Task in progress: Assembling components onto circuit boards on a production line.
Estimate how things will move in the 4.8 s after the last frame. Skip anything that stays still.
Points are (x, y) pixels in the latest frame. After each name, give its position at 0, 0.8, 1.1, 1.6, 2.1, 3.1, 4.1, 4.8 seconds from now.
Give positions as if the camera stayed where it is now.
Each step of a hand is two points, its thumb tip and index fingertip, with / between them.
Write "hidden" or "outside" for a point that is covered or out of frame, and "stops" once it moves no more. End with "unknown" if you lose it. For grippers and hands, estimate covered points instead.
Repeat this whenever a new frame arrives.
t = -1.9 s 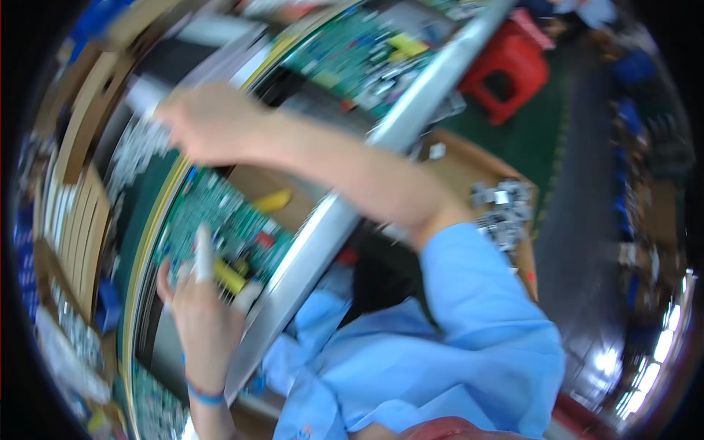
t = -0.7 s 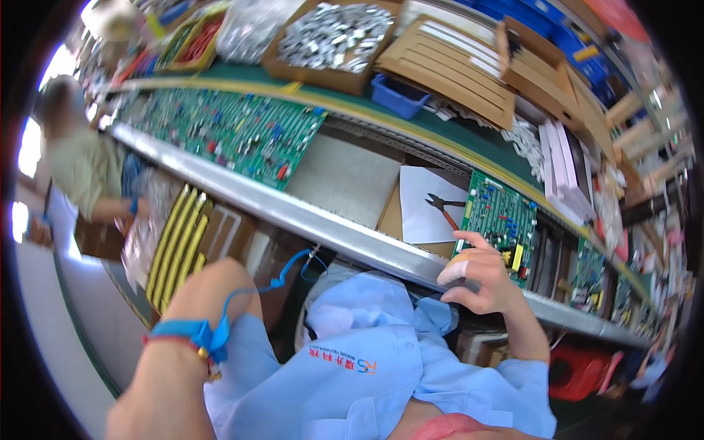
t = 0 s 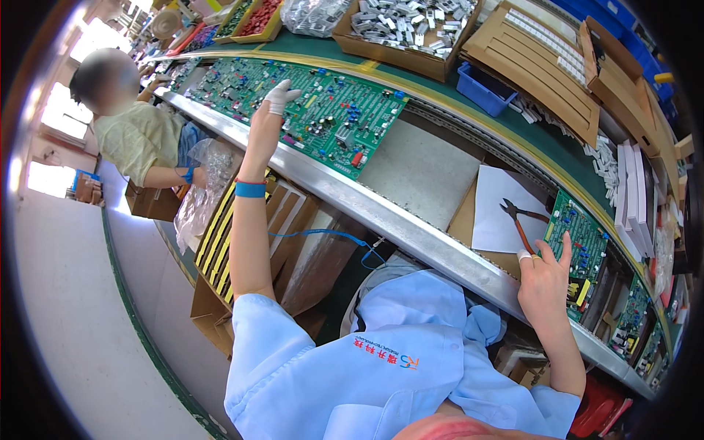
green circuit board with yellow transformer: (575, 251) (605, 279) (611, 287) (621, 301) (627, 297) stops
green circuit board: (352, 123) (379, 131) (460, 173) (523, 209) stops
left hand: (271, 92)/(284, 84) (330, 107)/(319, 83) (411, 156)/(401, 129) (517, 132)/(531, 124) (516, 117)/(519, 116) (577, 249)/(588, 239) (565, 238)/(582, 233) (527, 142)/(542, 137)
right hand: (528, 269)/(527, 255) (572, 296)/(572, 284) (581, 307)/(583, 292) (600, 319)/(601, 309) (613, 264)/(618, 232) (635, 280)/(576, 196) (632, 290)/(581, 192) (584, 169)/(587, 167)

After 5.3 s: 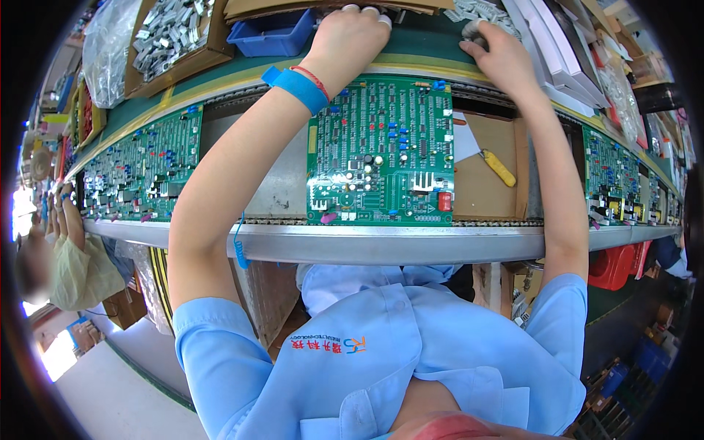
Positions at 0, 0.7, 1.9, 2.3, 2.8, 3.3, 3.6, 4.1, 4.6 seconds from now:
long white pin connector: hidden (368, 65) (349, 76) (359, 81) stops
white plastic connector: hidden hidden hidden (290, 181) (312, 200) stops
black cube relay: hidden hidden hidden hidden hidden hidden (379, 172) (353, 183) (359, 181)
left hand: (365, 30)/(375, 18) (360, 18)/(366, 2) (263, 158)/(269, 136) (286, 189)/(282, 186) (306, 193)/(295, 199) (311, 193)/(296, 196) (291, 190)/(280, 192) (216, 150)/(219, 144) (188, 28)/(178, 29)
right hand: (469, 42)/(471, 30) (384, 62)/(389, 60) (374, 78)/(377, 75) (600, 77)/(603, 77) (606, 81)/(607, 76) unknown

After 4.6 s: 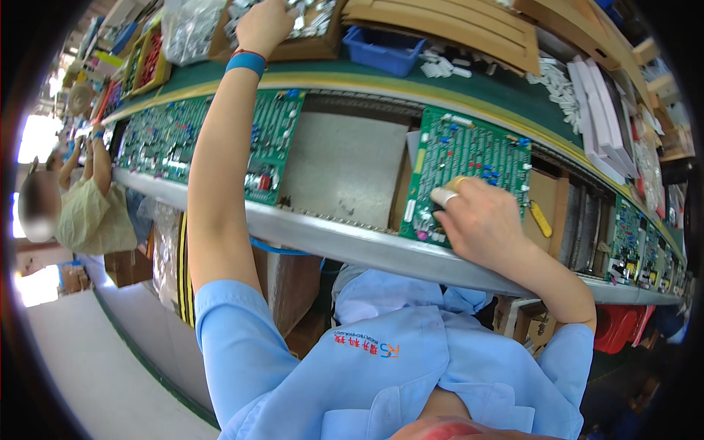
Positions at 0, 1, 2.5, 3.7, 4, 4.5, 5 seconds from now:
small aluminium heat sink: hidden (294, 20) (419, 222) (428, 222) (428, 222) (428, 222) hidden
left hand: (290, 18)/(276, 14) (289, 24)/(292, 11) (408, 209)/(425, 200) (410, 122)/(413, 109) (346, 165)/(348, 143) (298, 47)/(300, 32) outside
right hand: (444, 217)/(442, 198) outside unknown

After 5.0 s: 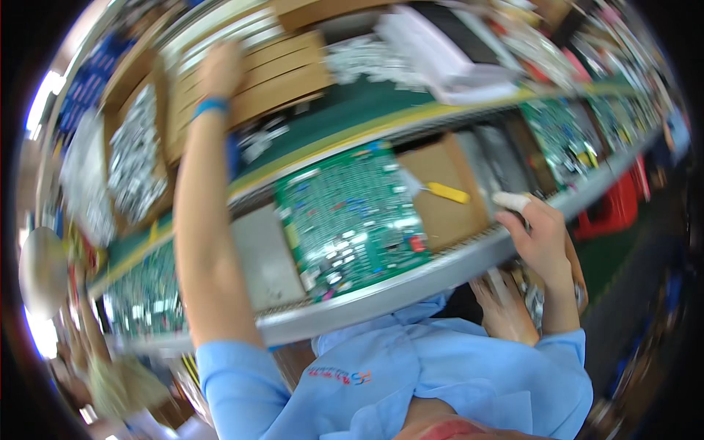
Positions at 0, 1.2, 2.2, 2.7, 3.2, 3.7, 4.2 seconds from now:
small white rectangular component: hidden (245, 150) (269, 194) (268, 203) (264, 239) hidden hidden
left hand: (243, 50)/(243, 47) (235, 155)/(235, 131) (266, 199)/(267, 181) (266, 208)/(267, 192) (255, 250)/(262, 230) (309, 247)/(322, 229) (164, 268)/(161, 257)
right hand: (498, 215)/(499, 198) (540, 270)/(541, 265) (648, 187)/(650, 176) (629, 161)/(627, 151) (601, 166)/(594, 148) (603, 150)/(600, 139) (605, 146)/(604, 135)

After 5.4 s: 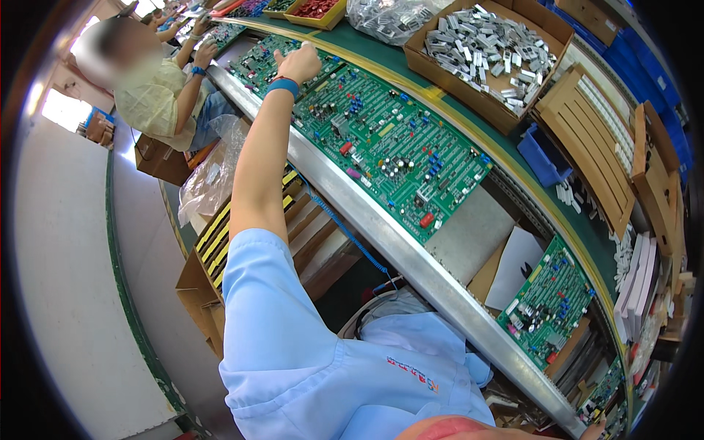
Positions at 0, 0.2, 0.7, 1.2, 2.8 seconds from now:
left hand: (309, 59)/(307, 54) (308, 61)/(305, 55) (272, 58)/(265, 55) (263, 31)/(263, 23) (520, 330)/(549, 336)
right hand: (603, 412)/(606, 408) (618, 391)/(620, 388) (647, 332)/(648, 331) (601, 423)/(603, 424) (598, 414)/(599, 416)

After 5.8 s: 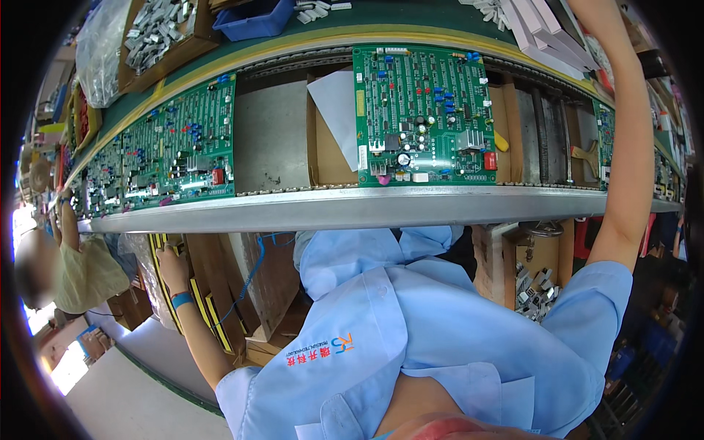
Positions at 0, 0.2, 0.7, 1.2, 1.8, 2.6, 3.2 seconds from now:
aluminium heat sink with transistor: hidden hidden hidden hidden (544, 265) (552, 174) (434, 154)
yellow and black transformer: hidden hidden hidden hidden hidden (161, 249) (162, 276)
left hand: (182, 250)/(170, 240) (181, 242)/(177, 234) (172, 247)/(165, 242) (173, 245)/(163, 240) (171, 243)/(161, 240) (167, 254)/(155, 248) (151, 281)/(146, 255)
right hand: outside outside (559, 257)/(563, 253) (544, 222)/(553, 227) (543, 262)/(550, 262) (553, 183)/(557, 145) (446, 169)/(440, 142)

